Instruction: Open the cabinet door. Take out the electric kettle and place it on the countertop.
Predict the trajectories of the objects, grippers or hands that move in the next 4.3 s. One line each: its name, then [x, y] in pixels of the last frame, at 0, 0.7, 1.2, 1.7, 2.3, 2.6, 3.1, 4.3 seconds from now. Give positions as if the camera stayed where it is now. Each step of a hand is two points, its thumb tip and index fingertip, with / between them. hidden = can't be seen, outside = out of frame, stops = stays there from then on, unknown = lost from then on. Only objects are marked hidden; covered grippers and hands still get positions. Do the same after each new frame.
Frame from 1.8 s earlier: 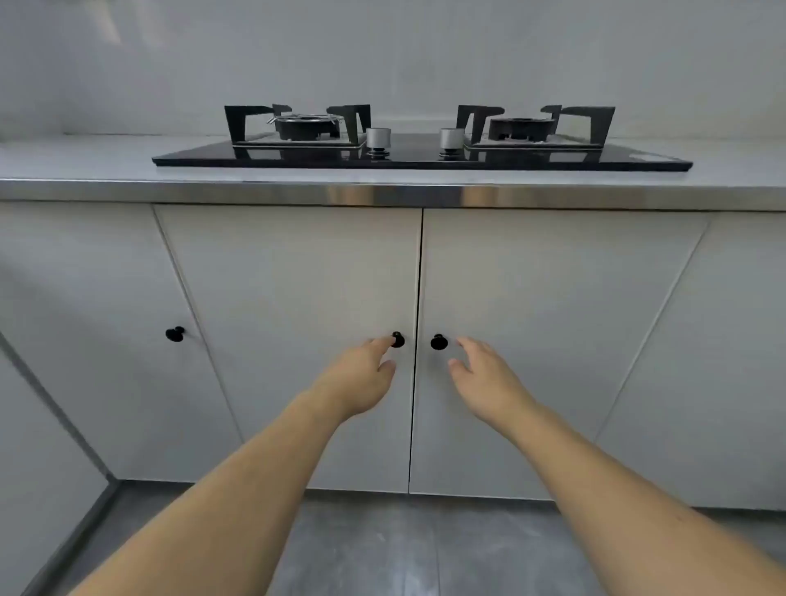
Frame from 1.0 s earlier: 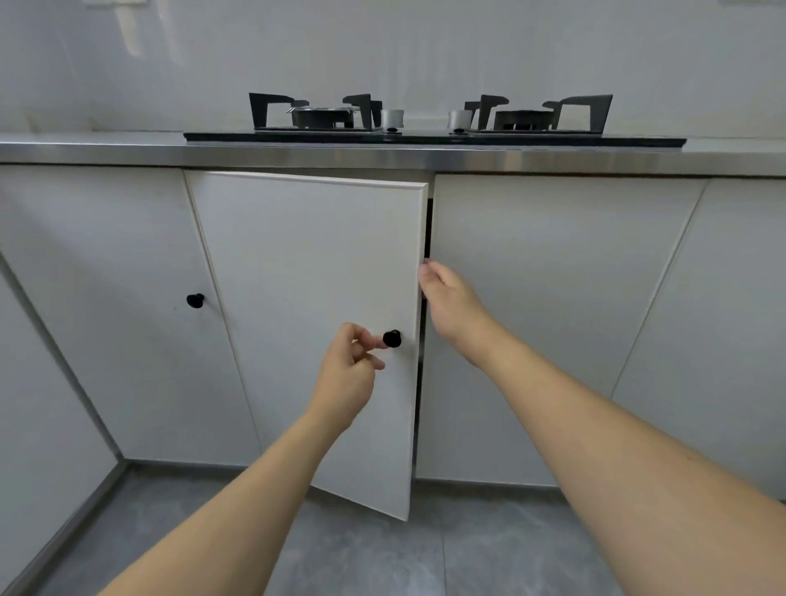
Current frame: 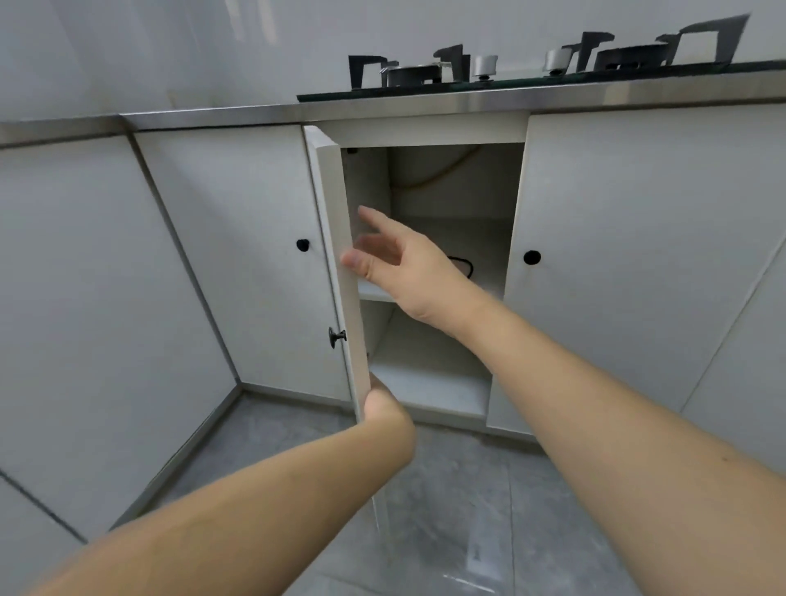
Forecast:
white cabinet door with black knob: [344, 295] [280, 327] [262, 297] [310, 362] stops
white cabinet door with black knob: [626, 276] [626, 276] [626, 276] [626, 276] [656, 306] [722, 337] outside outside
left hand: [371, 425]/[372, 405] [241, 425]/[274, 401] [334, 389]/[336, 381] [492, 333]/[482, 315] [537, 393]/[526, 399] [644, 486]/[611, 476] outside/[774, 461] [573, 259]/[552, 256]
right hand: [341, 253]/[357, 206] [208, 265]/[196, 245] [387, 274]/[381, 260] [515, 261]/[498, 241] [531, 285]/[538, 303] [657, 351]/[665, 340] outside [646, 255]/[644, 252]

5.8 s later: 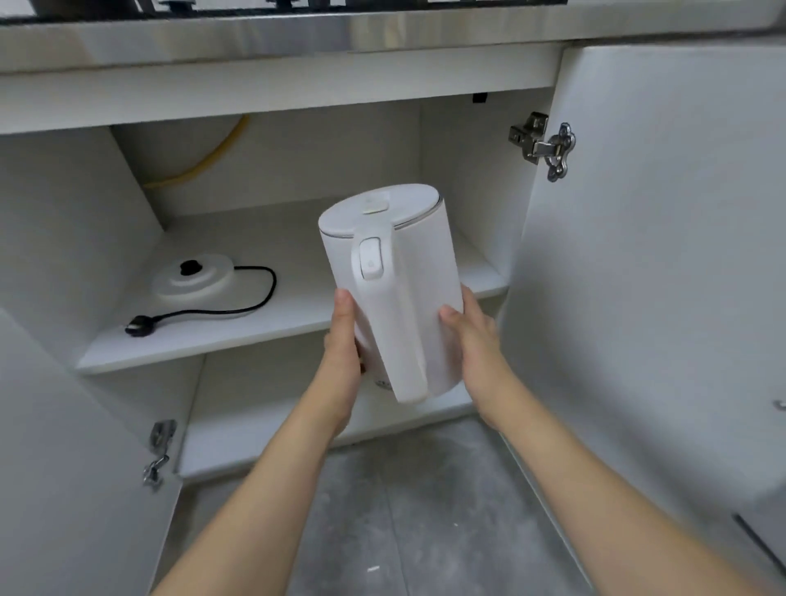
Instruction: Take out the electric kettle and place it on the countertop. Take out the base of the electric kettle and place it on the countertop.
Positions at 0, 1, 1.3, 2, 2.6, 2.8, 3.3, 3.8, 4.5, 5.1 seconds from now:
white electric kettle: [393, 295] hidden hidden outside outside outside outside stops

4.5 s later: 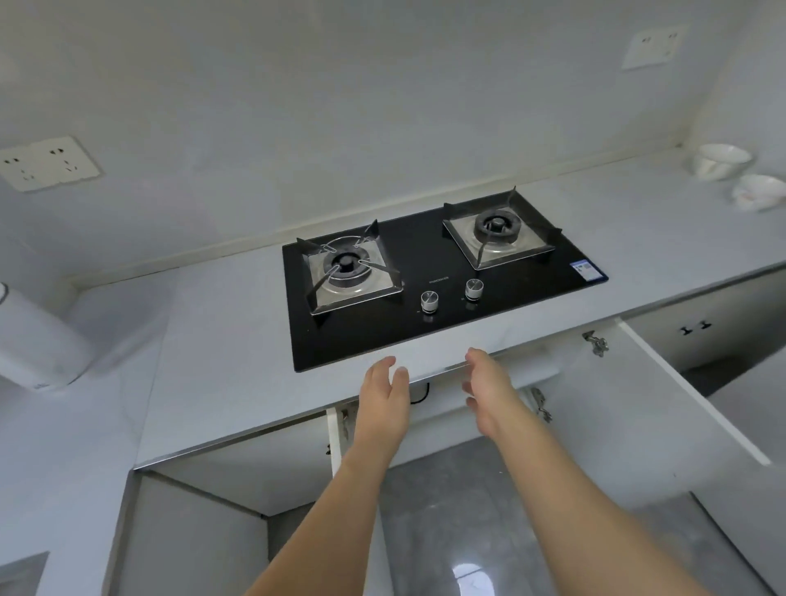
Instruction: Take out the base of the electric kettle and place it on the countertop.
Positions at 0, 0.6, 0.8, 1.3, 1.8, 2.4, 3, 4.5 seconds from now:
round white kettle base with black cord: hidden hidden [387, 381] [387, 381] [387, 381] [387, 383] [385, 375] [453, 390]
left hand: [399, 368]/[394, 353] [474, 417]/[465, 412] [457, 424]/[451, 416] [426, 422]/[420, 413] [403, 418]/[400, 406] [386, 390]/[370, 387] [409, 382]/[368, 366] [492, 393]/[427, 403]
right hand: [469, 354]/[469, 360] [510, 390]/[501, 400] [488, 397]/[481, 404] [455, 414]/[450, 418] [433, 403]/[425, 396] [419, 407]/[424, 398] [417, 403]/[419, 378] [555, 384]/[548, 347]

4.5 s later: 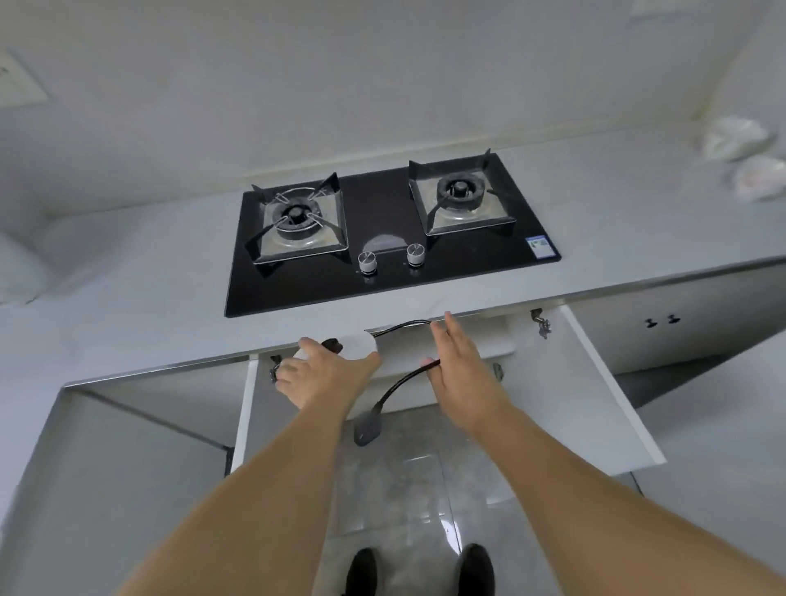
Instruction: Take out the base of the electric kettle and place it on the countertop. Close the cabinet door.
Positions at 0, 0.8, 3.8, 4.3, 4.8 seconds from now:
white cabinet door with black knob: [258, 412] [258, 412] [280, 453] [298, 436] [353, 402]
round white kettle base with black cord: [340, 350] [5, 277] [100, 256] stops
left hand: [373, 357]/[313, 359] [31, 281]/outside [231, 450]/[227, 463] [276, 441]/[279, 458] [340, 378]/[340, 389]
right hand: [427, 355]/[434, 318] [154, 305]/[153, 262] [276, 474]/[268, 476] [301, 508]/[306, 520] [401, 396]/[403, 400]

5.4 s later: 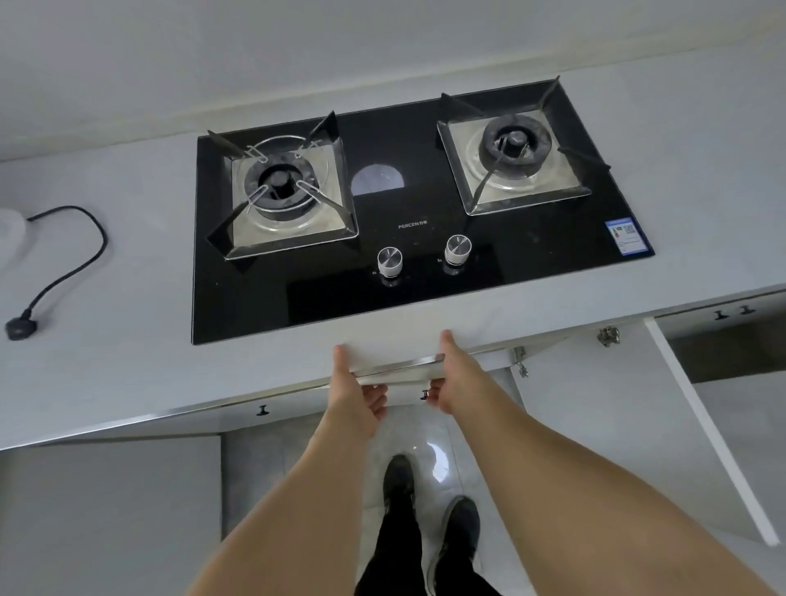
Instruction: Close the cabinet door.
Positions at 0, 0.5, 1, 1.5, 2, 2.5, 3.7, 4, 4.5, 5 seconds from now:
white cabinet door with black knob: [368, 386] [343, 392] stops
white cabinet door with black knob: [639, 424] [639, 424] [639, 424] [656, 413] [624, 419] [559, 384] [575, 338] [576, 339] [559, 377] [559, 377]
left hand: [347, 343]/[371, 375] [342, 342]/[371, 364] [536, 363]/[525, 384] [785, 508]/[697, 504] [708, 518]/[618, 511] [520, 428]/[488, 459] [462, 318]/[472, 337] [466, 320]/[468, 341] [379, 375]/[388, 397] [63, 494]/[85, 535]
right hand: [441, 325]/[429, 356] [443, 326]/[426, 353] [673, 360]/[681, 373] [734, 425]/[726, 435] [670, 437]/[669, 451] [558, 384]/[548, 398] [550, 302]/[520, 328] [550, 303]/[519, 331] [498, 347]/[480, 356] [194, 447]/[194, 452]

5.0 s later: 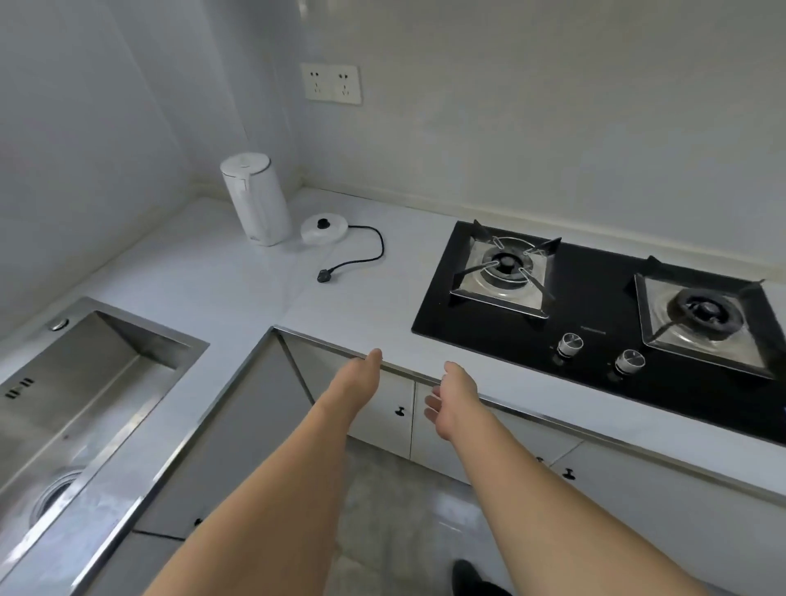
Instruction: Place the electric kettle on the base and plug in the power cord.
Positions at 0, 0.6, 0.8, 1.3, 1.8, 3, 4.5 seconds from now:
white electric kettle: [257, 199] [257, 199] [257, 199] [257, 199] [256, 191] [322, 201] [313, 206]
left hand: [372, 353]/[372, 379] [312, 261]/[313, 281] [286, 231]/[289, 251] [209, 159]/[219, 178] [219, 148]/[230, 165] [294, 146]/[302, 162] [360, 230]/[358, 218]
right hand: [443, 368]/[431, 375] [364, 254]/[355, 265] [341, 226]/[334, 236] [276, 161]/[277, 177] [258, 151]/[253, 155] [330, 159]/[333, 174] [398, 237]/[393, 234]

